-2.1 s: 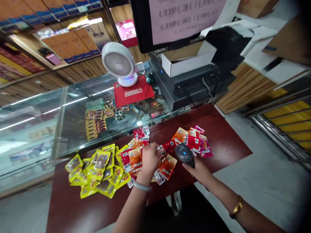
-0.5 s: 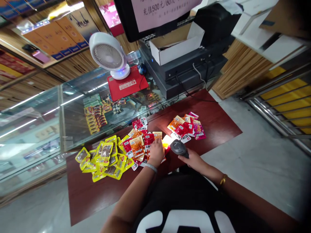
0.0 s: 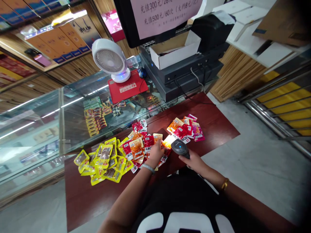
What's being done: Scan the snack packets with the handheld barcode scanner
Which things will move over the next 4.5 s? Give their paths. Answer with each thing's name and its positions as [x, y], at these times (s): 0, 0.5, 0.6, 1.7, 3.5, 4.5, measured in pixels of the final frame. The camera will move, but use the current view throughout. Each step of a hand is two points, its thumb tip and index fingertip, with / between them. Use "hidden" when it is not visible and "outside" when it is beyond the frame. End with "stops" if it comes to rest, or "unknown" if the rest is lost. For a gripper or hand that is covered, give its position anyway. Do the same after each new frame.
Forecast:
handheld barcode scanner: [180, 148] [185, 146] [185, 148] [182, 150] hidden [175, 152]
orange snack packet: [169, 141] [180, 135] [180, 135] [180, 135] hidden hidden
red snack packet: hidden [164, 153] [164, 154] [168, 140] stops
orange snack packet: [157, 138] [157, 138] [157, 138] [158, 141] [177, 125] [177, 125]
orange snack packet: hidden hidden hidden [160, 158] [160, 158] [163, 140]
left hand: [166, 148]/[162, 142] [170, 138]/[168, 134] [168, 148]/[162, 143] [159, 138]/[156, 131] [158, 147]/[157, 143] [160, 136]/[158, 137]

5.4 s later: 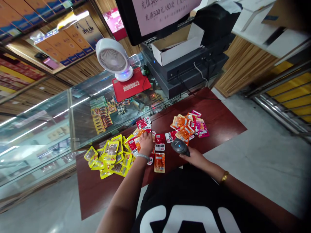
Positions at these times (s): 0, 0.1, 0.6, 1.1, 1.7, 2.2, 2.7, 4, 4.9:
handheld barcode scanner: [180, 147] [180, 147] [181, 145] [181, 141] [179, 148] [179, 151] [180, 150] [178, 150] [178, 151]
red snack packet: [160, 143] [160, 143] [163, 137] [170, 136] [180, 135] [180, 135] [180, 135] [180, 135] hidden
orange snack packet: [159, 162] [159, 162] [159, 162] [159, 162] [160, 165] [162, 146] [169, 133] [171, 127] hidden
orange snack packet: hidden hidden hidden hidden [141, 144] [141, 144] [141, 144] hidden [170, 128]
left hand: [154, 142]/[151, 134] [157, 140]/[152, 135] [162, 141]/[158, 136] [172, 138]/[169, 135] [158, 160]/[158, 154] [157, 144]/[155, 142] [164, 137]/[164, 135] unknown
right hand: [180, 155]/[180, 148] [179, 155]/[179, 148] [180, 154]/[180, 147] [180, 149]/[180, 142] [180, 157]/[179, 149] [179, 160]/[178, 152] [180, 159]/[179, 151] [178, 160]/[176, 151] [178, 161]/[176, 152]

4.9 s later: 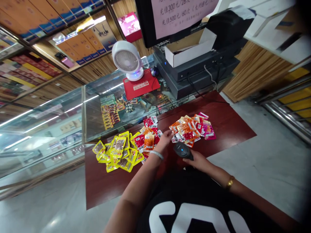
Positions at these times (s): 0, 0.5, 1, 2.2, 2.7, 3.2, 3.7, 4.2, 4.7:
handheld barcode scanner: [183, 151] [178, 151] [175, 146] [173, 149] [178, 142] [182, 145] [178, 147] [176, 146] [180, 146]
orange snack packet: [149, 140] [146, 146] [162, 141] [174, 124] [174, 124] [174, 124] hidden hidden hidden
red snack packet: [140, 142] [140, 142] [140, 142] [137, 148] [163, 138] [189, 132] stops
orange snack packet: hidden hidden hidden hidden hidden [139, 140] [140, 138] [149, 135] [166, 136]
left hand: [173, 133]/[172, 132] [153, 147]/[147, 143] [162, 148]/[158, 144] [140, 149]/[137, 148] [163, 144]/[159, 142] [156, 138]/[153, 134] [141, 140]/[138, 140] [148, 138]/[145, 140] [163, 135]/[160, 136]
right hand: [183, 160]/[181, 151] [179, 160]/[177, 151] [175, 155]/[173, 147] [174, 158]/[172, 149] [177, 152]/[176, 146] [182, 154]/[181, 147] [178, 156]/[177, 148] [176, 155]/[174, 146] [180, 155]/[178, 147]

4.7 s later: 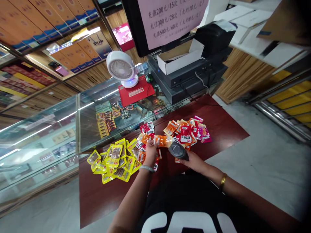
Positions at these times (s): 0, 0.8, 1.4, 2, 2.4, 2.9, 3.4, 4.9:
handheld barcode scanner: [178, 151] [179, 153] [178, 153] [174, 146] [178, 146] [180, 147] [178, 148] [179, 152]
orange snack packet: [163, 141] [206, 134] stops
orange snack packet: [144, 138] [144, 138] [142, 140] [160, 141] [176, 134] stops
red snack packet: hidden [146, 128] [146, 128] [146, 128] [146, 128] [145, 128] hidden [187, 132]
left hand: [160, 140]/[158, 142] [150, 139]/[141, 140] [142, 143]/[139, 144] [161, 145]/[156, 145] [154, 129]/[150, 127] [149, 130]/[146, 126] unknown
right hand: [178, 161]/[176, 152] [179, 162]/[177, 153] [177, 161]/[176, 153] [174, 155]/[172, 148] [178, 154]/[177, 147] [180, 155]/[179, 149] [178, 157]/[177, 149] [179, 161]/[178, 152]

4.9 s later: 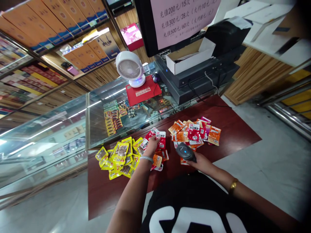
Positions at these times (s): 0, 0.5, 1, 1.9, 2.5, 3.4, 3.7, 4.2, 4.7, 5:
handheld barcode scanner: [186, 153] [182, 152] [183, 152] [182, 150] [188, 153] [185, 153] [188, 153] [183, 157] [177, 165] [176, 161]
red snack packet: [160, 139] [166, 138] [189, 133] hidden hidden hidden hidden hidden hidden hidden
red snack packet: hidden [153, 134] [154, 132] [175, 127] [190, 124] hidden hidden hidden hidden hidden
orange snack packet: [157, 161] [157, 161] [157, 161] [158, 160] [159, 160] [172, 141] [185, 132] [189, 130] stops
orange snack packet: hidden hidden hidden hidden hidden [160, 174] [160, 174] [160, 174] [161, 169] [165, 160]
left hand: [162, 137]/[159, 137] [166, 137]/[165, 136] [160, 133]/[156, 130] unknown
right hand: [186, 162]/[184, 153] [183, 162]/[181, 153] [184, 161]/[182, 153] [183, 159]/[182, 152] [188, 162]/[187, 155] [185, 163]/[183, 155] [188, 162]/[186, 155] [184, 166]/[182, 157] [181, 176]/[177, 166] [180, 172]/[175, 163]

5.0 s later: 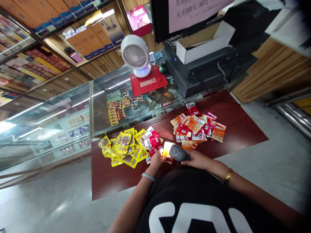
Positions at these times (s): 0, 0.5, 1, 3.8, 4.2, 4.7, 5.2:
handheld barcode scanner: [178, 153] [188, 147] [182, 153] [188, 145] [186, 148] [182, 148] [185, 145]
orange snack packet: [167, 152] [192, 127] [192, 127] hidden hidden hidden hidden
red snack packet: [151, 142] [151, 142] [151, 145] [186, 130] hidden hidden hidden
red snack packet: hidden hidden [164, 153] [164, 153] [167, 154] [169, 141] [182, 127]
left hand: [169, 157]/[165, 154] [179, 136]/[180, 131] [154, 147]/[148, 139] unknown
right hand: [181, 165]/[177, 156] [188, 157]/[185, 149] [185, 163]/[181, 153] [187, 155]/[186, 147] [186, 158]/[184, 149] [183, 158]/[180, 148] [185, 156]/[184, 148]

